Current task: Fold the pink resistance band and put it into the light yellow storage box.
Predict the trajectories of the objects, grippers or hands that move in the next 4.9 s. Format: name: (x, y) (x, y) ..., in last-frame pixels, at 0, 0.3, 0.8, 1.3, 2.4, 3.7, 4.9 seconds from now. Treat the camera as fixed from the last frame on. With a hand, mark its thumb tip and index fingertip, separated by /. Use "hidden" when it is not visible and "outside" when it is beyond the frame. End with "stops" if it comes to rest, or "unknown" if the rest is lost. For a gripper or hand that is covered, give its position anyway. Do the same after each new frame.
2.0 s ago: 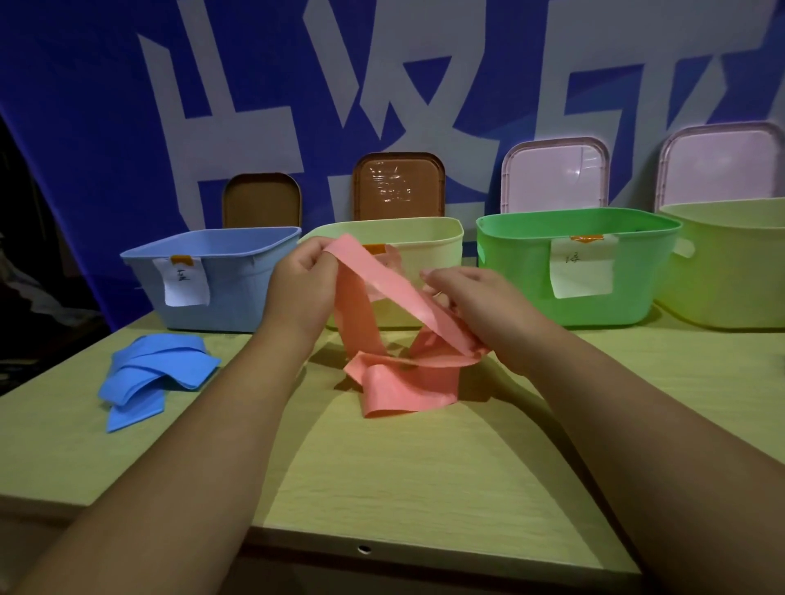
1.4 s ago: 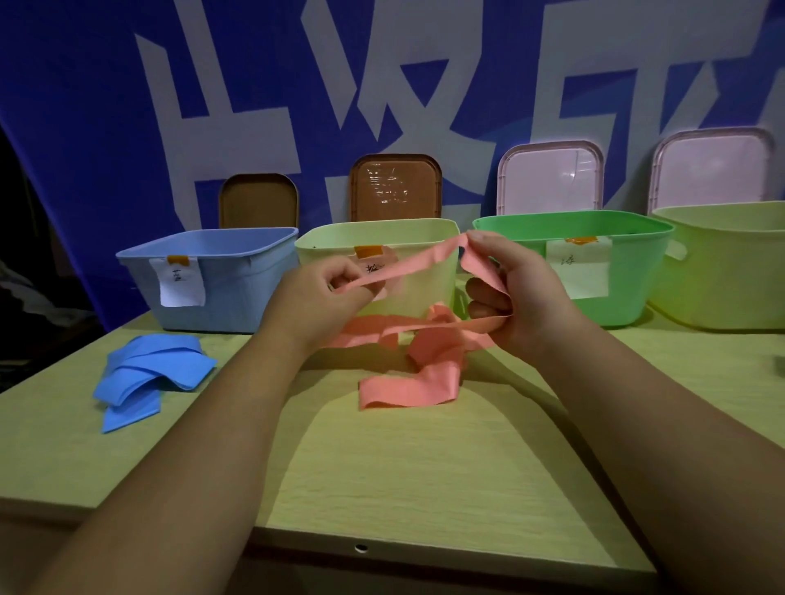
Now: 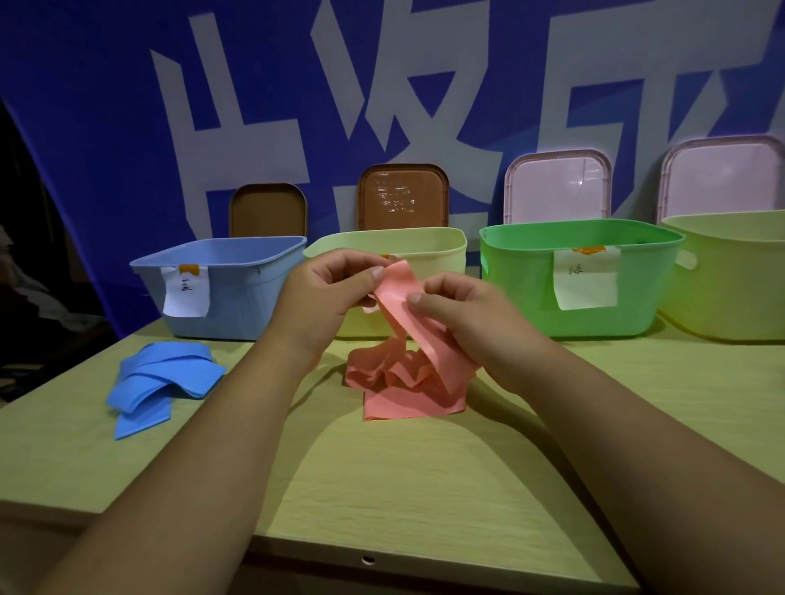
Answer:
pink resistance band: (420, 325) (412, 315) (363, 209) (300, 226) (390, 422) (391, 392) (394, 440)
pink resistance band: (411, 399) (411, 399) (411, 399) (411, 399) hidden (438, 376) (419, 333)
left hand: (374, 275)/(383, 267) (369, 237)/(381, 232) outside outside (362, 236)/(373, 239) (357, 289)/(361, 276) (392, 295)/(394, 282)
right hand: (408, 300)/(410, 305) (411, 297)/(416, 292) (394, 182)/(389, 167) (333, 258)/(319, 239) (387, 382)/(391, 406) (431, 343)/(421, 349) (422, 285)/(418, 296)

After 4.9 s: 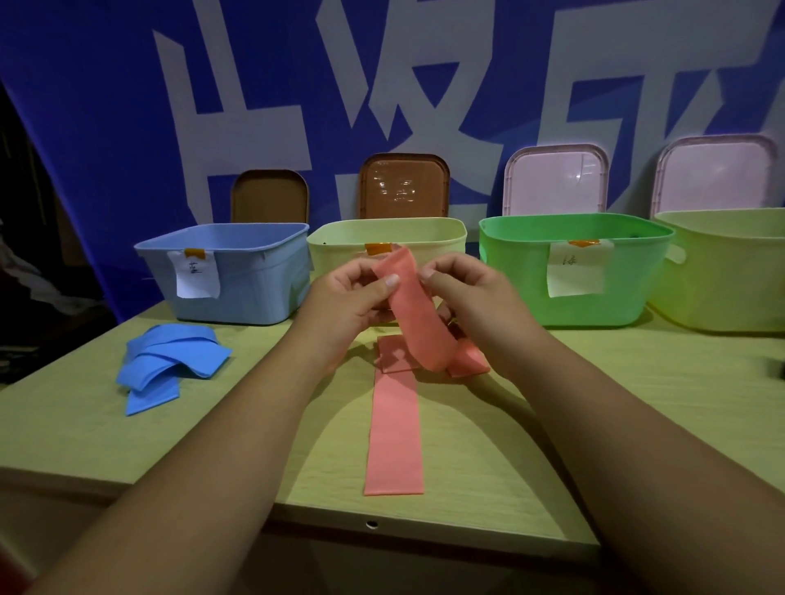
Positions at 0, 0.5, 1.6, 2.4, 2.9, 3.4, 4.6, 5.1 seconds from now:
pink resistance band: (421, 319) (422, 327) (429, 330) (416, 321) (413, 313) (403, 309) (456, 293) (508, 303)
left hand: (395, 282)/(397, 269) (397, 274)/(405, 280) (411, 294)/(420, 284) (381, 274)/(397, 281) (384, 256)/(400, 260) (380, 247)/(392, 245) (392, 260)/(343, 283) (428, 227)/(384, 270)
right hand: (424, 273)/(420, 283) (425, 273)/(417, 278) (421, 283)/(421, 297) (430, 272)/(429, 285) (445, 271)/(449, 276) (412, 294)/(403, 308) (538, 247)/(541, 267) (595, 134)/(550, 175)

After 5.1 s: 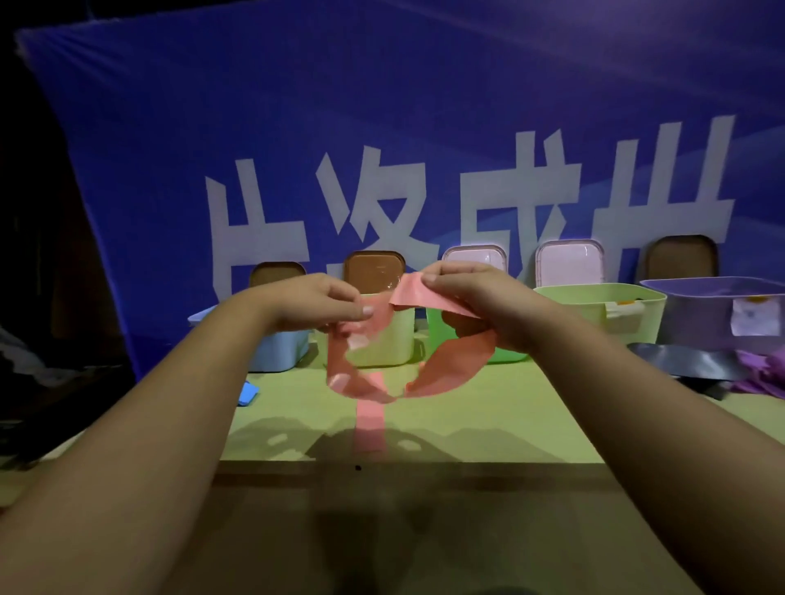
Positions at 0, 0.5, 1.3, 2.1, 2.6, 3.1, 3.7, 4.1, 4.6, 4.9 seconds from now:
pink resistance band: (407, 337) (417, 355) (400, 346) (401, 307) (389, 329) (389, 322) (398, 400) (402, 414) stops
left hand: (377, 310)/(361, 327) (388, 275)/(388, 289) (386, 242)/(392, 244) (380, 215)/(390, 218) (368, 232)/(380, 234) (372, 243)/(381, 245) (381, 304)/(388, 304) (376, 330)/(380, 328) (380, 391)/(381, 384) (378, 378)/(379, 378)
right hand: (426, 281)/(416, 292) (415, 281)/(404, 292) (413, 306)/(416, 327) (399, 283)/(384, 289) (386, 313)/(373, 315) (385, 321)/(372, 332) (389, 346)/(387, 357) (384, 337)/(382, 341) (392, 335)/(386, 338) (393, 343)/(387, 343)

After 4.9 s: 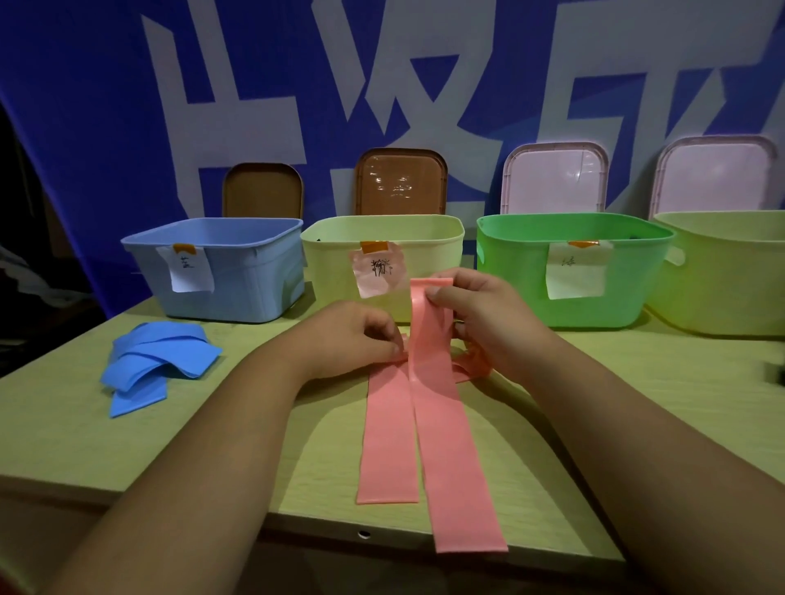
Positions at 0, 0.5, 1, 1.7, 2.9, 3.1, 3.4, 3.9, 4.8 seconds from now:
pink resistance band: (389, 424) (387, 400) (387, 400) (387, 399) (388, 400) (390, 400) (390, 390) (429, 260) (399, 102)
pink resistance band: (442, 415) (441, 409) (441, 412) (441, 413) (442, 416) (441, 414) (439, 403) (419, 276) (397, 198)
left hand: (403, 349)/(405, 350) (387, 277)/(398, 277) (387, 272)/(404, 272) (388, 274)/(400, 264) (406, 285)/(410, 268) (410, 301)/(413, 270) (399, 273)/(408, 252) (387, 62)/(397, 25) outside
right hand: (430, 294)/(420, 295) (414, 290)/(416, 279) (411, 295)/(418, 279) (416, 293)/(421, 273) (417, 294)/(421, 276) (419, 293)/(422, 276) (418, 290)/(429, 290) (410, 226)/(382, 239) (363, 260)/(339, 233)

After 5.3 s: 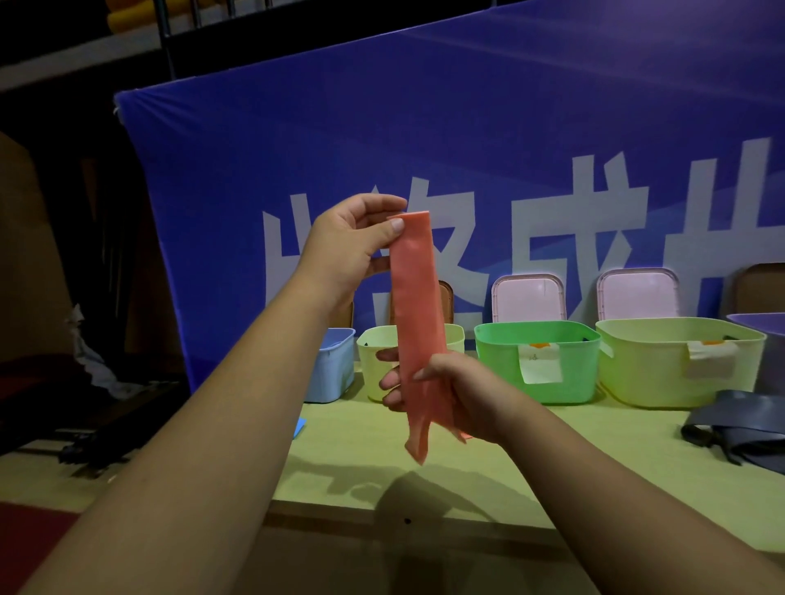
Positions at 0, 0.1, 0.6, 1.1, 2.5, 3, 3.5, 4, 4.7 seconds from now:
pink resistance band: (418, 334) (416, 342) (409, 351) (413, 350) (408, 363) (407, 405) (395, 409) (397, 419) (397, 417)
pink resistance band: (420, 334) (417, 342) (409, 351) (413, 350) (408, 363) (408, 402) (396, 404) (396, 414) (398, 413)
left hand: (395, 225)/(400, 207) (395, 225)/(399, 208) (387, 240)/(389, 223) (391, 257)/(394, 241) (390, 266)/(392, 253) (381, 319)/(383, 308) (374, 333)/(374, 324) (381, 348)/(380, 338) (383, 357)/(386, 345)
right hand: (417, 379)/(380, 362) (410, 382)/(372, 364) (383, 394)/(369, 381) (405, 399)/(400, 392) (391, 405)/(400, 391) (395, 423)/(401, 423) (398, 416)/(401, 419) (407, 454)/(402, 440) (415, 461)/(411, 463)

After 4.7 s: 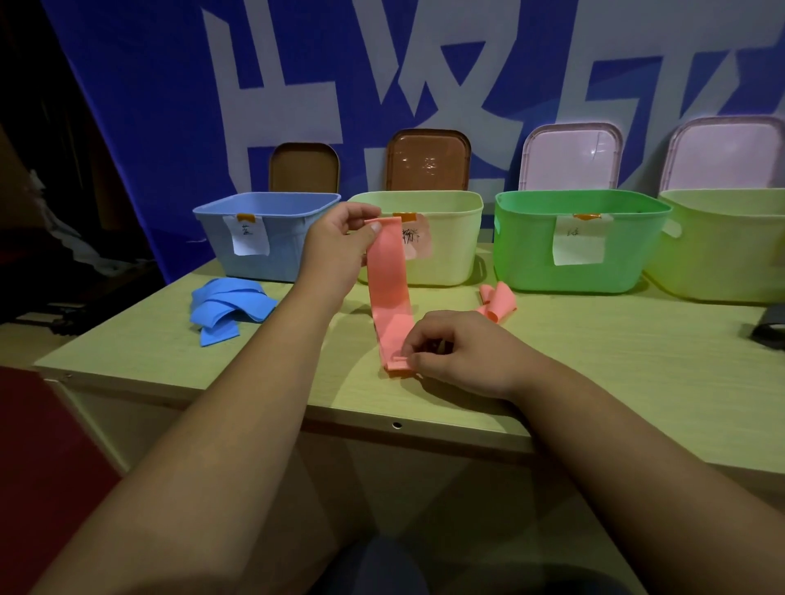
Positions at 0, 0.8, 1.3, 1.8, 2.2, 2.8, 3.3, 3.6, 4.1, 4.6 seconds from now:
pink resistance band: (390, 303) (393, 308) (394, 308) (394, 306) (393, 308) (393, 305) (393, 314) (393, 319) (399, 332) (401, 353)
pink resistance band: (391, 298) (393, 303) (395, 295) (394, 301) (392, 289) (392, 301) (394, 311) (394, 315) (399, 329) (401, 349)
pink resistance band: (497, 303) (497, 303) (497, 303) (497, 303) (497, 303) (497, 303) (497, 303) (477, 314) (484, 304) (480, 293)
left hand: (374, 225)/(377, 209) (384, 221)/(386, 207) (387, 222)/(389, 207) (386, 220)/(388, 206) (381, 219)/(383, 205) (380, 216)/(382, 202) (392, 240)/(394, 226) (397, 252)/(399, 233) (409, 271)/(421, 255) (447, 284)/(447, 251)
right hand: (410, 356)/(405, 358) (407, 371)/(411, 368) (408, 349)/(409, 356) (390, 379)/(394, 377) (408, 331)/(408, 332) (398, 365)/(404, 367) (422, 318)/(424, 341) (465, 303)/(470, 271) (498, 274)/(481, 258) (479, 262)/(474, 244)

